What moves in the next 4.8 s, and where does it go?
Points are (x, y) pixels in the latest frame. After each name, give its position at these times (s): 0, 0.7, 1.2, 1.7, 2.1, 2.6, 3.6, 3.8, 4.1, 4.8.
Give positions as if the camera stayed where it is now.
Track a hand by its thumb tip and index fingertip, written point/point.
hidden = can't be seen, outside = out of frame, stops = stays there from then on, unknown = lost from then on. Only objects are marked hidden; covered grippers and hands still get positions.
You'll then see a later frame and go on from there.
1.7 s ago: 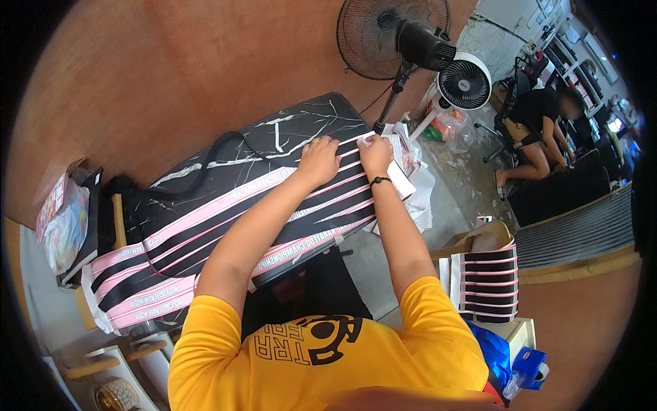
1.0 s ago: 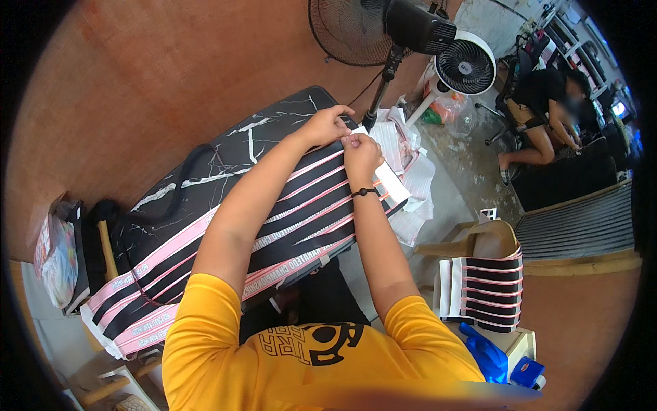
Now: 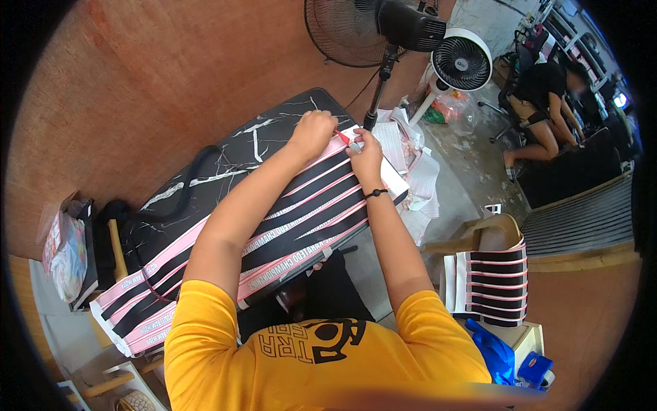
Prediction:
pink printed transfer paper sheet: (255, 234) (250, 234) (231, 232) (242, 236) (208, 255) stops
small scrap of tape: hidden hidden (353, 146) (344, 159) (261, 234) (216, 410) outside outside hidden hidden
left hand: (330, 131)/(330, 130) (327, 141)/(333, 114) (355, 157)/(350, 155) (337, 167)/(341, 160) (256, 247)/(258, 237) (216, 407)/(219, 410) outside outside outside outside
right hand: (348, 149)/(356, 132) (356, 146)/(356, 133) (360, 138)/(363, 131) (370, 136)/(370, 127) (364, 179)/(364, 172) (312, 186)/(310, 180) (243, 204)/(240, 198) (243, 205)/(240, 200) (242, 212)/(240, 206) (256, 211)/(252, 205)

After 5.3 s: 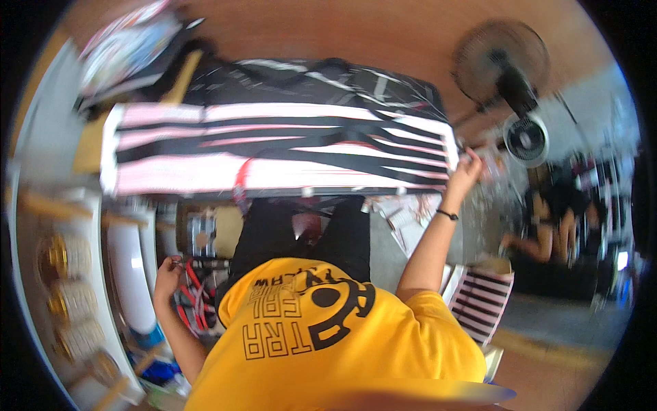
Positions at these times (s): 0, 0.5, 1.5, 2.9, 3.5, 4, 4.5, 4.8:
pink printed transfer paper sheet: (287, 146) (286, 151) (318, 164) (303, 149) (301, 149) (294, 148) (283, 147) (285, 150)
red-striped strip of tape: hidden hidden hidden (445, 164) (444, 157) (441, 157) (424, 168) (426, 170)
left hand: (179, 268)/(178, 259) (392, 149)/(399, 145) (438, 132)/(440, 130) (440, 149)/(437, 148) (431, 154)/(444, 151) (430, 168)/(434, 146) (413, 164)/(416, 140) (419, 165)/(418, 140)
right hand: (459, 159)/(463, 150) (439, 146)/(444, 145) (431, 151)/(443, 146) (445, 153)/(447, 145) (440, 159)/(444, 152) (441, 148)/(442, 147) (420, 141)/(421, 137) (424, 142)/(424, 140)

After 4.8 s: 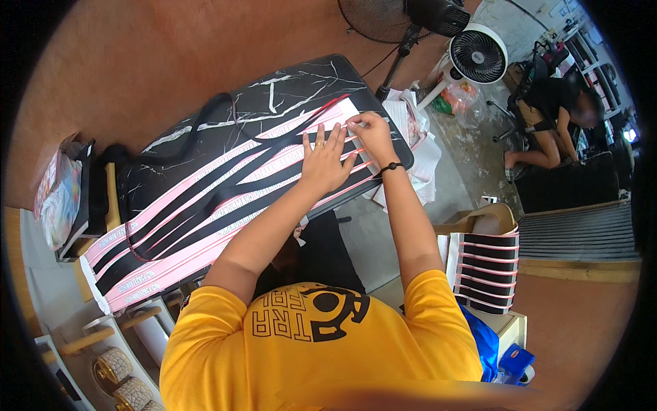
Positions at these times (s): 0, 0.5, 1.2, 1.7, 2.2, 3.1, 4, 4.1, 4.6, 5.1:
bunch of red and black lanyards: (228, 191) (228, 191) (228, 191) (228, 191) (228, 191) (228, 191) (225, 191) (225, 191) (211, 207) (222, 190)
red-striped strip of tape: (364, 156) (366, 156) (372, 159) (373, 161) (383, 167) (396, 171) (381, 176) (381, 176) hidden hidden
left hand: (354, 155)/(342, 127) (354, 155)/(343, 127) (346, 146)/(344, 128) (345, 146)/(342, 123) (347, 145)/(343, 125) (365, 181)/(357, 177) (364, 156)/(356, 148) (358, 142)/(356, 144) (305, 143)/(304, 140) (275, 228)/(266, 212)
right hand: (350, 125)/(350, 122) (362, 141)/(362, 135) (381, 153)/(379, 150) (394, 164)/(392, 161) (412, 173)/(410, 170) (430, 178)/(428, 170) (382, 214)/(381, 212) (377, 217)/(377, 215) (323, 198)/(325, 189) (305, 164)/(299, 140)

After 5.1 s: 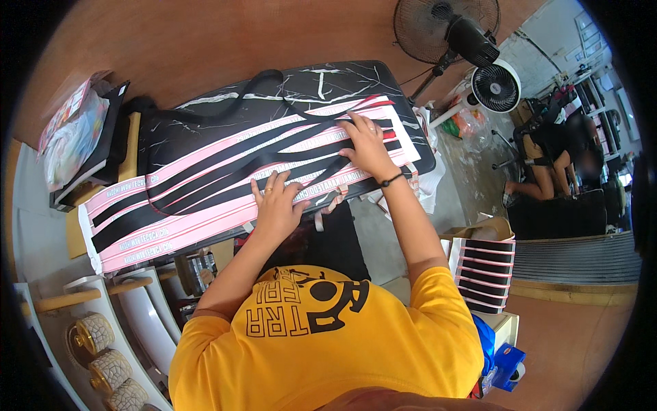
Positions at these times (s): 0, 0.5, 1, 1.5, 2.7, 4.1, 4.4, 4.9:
pink printed transfer paper sheet: (244, 179) (244, 179) (244, 179) (244, 179) (246, 151) (267, 96) (255, 107) (235, 128)
bunch of red and black lanyards: (257, 160) (291, 159) (302, 151) (300, 139) (379, 332) outside (465, 394) (472, 373)
left hand: (307, 204)/(301, 188) (292, 180)/(285, 143) (289, 161)/(297, 149) (288, 156)/(295, 129) (280, 140)/(282, 114) (262, 106)/(260, 85) unknown
right hand: (342, 151)/(341, 128) (319, 163)/(317, 132) (312, 167)/(309, 144) (315, 142)/(309, 135) (531, 362)/(560, 309) unknown

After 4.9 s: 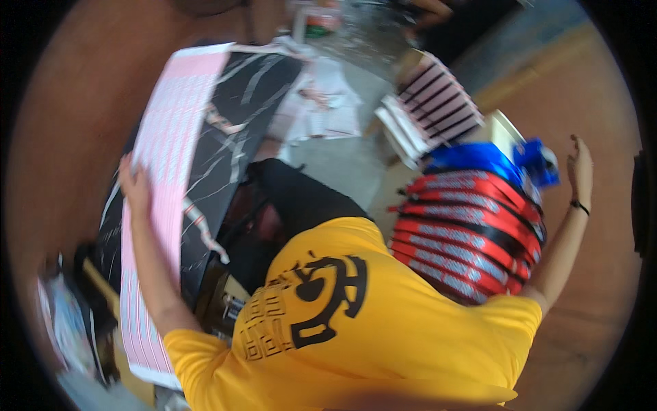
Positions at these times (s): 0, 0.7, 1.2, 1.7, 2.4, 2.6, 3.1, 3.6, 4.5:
pink printed transfer paper sheet: (154, 195) (152, 210) (174, 183) (169, 126) (178, 187) (171, 192) (189, 149) (193, 152) (353, 147)
left hand: (139, 166)/(130, 156) (188, 277)/(166, 274) (216, 231)/(194, 224) (240, 166)/(220, 150) (171, 269)/(150, 276) (157, 267)/(129, 274) (211, 149)/(185, 142) (228, 151)/(194, 143) (178, 175)/(172, 168)
right hand: (573, 159)/(571, 138) (224, 56)/(243, 44) outside unknown

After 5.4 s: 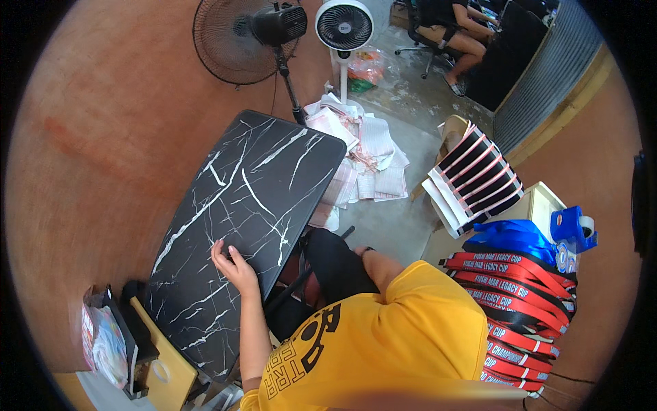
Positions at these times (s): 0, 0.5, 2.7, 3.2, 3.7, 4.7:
transfer sheet with taped black lanyards: (476, 181) (480, 178) (237, 296) (226, 302) (228, 299) (214, 309)
left hand: (229, 249)/(220, 243) (226, 248)/(216, 241) (193, 354)/(185, 346) (190, 358)/(182, 350) (187, 337)/(179, 327) (170, 345)/(167, 339)
right hand: (345, 239)/(349, 235) (433, 185)/(436, 178) (212, 357)/(209, 354) (198, 342)/(189, 333) (194, 344)/(194, 334) (190, 336)/(189, 331)

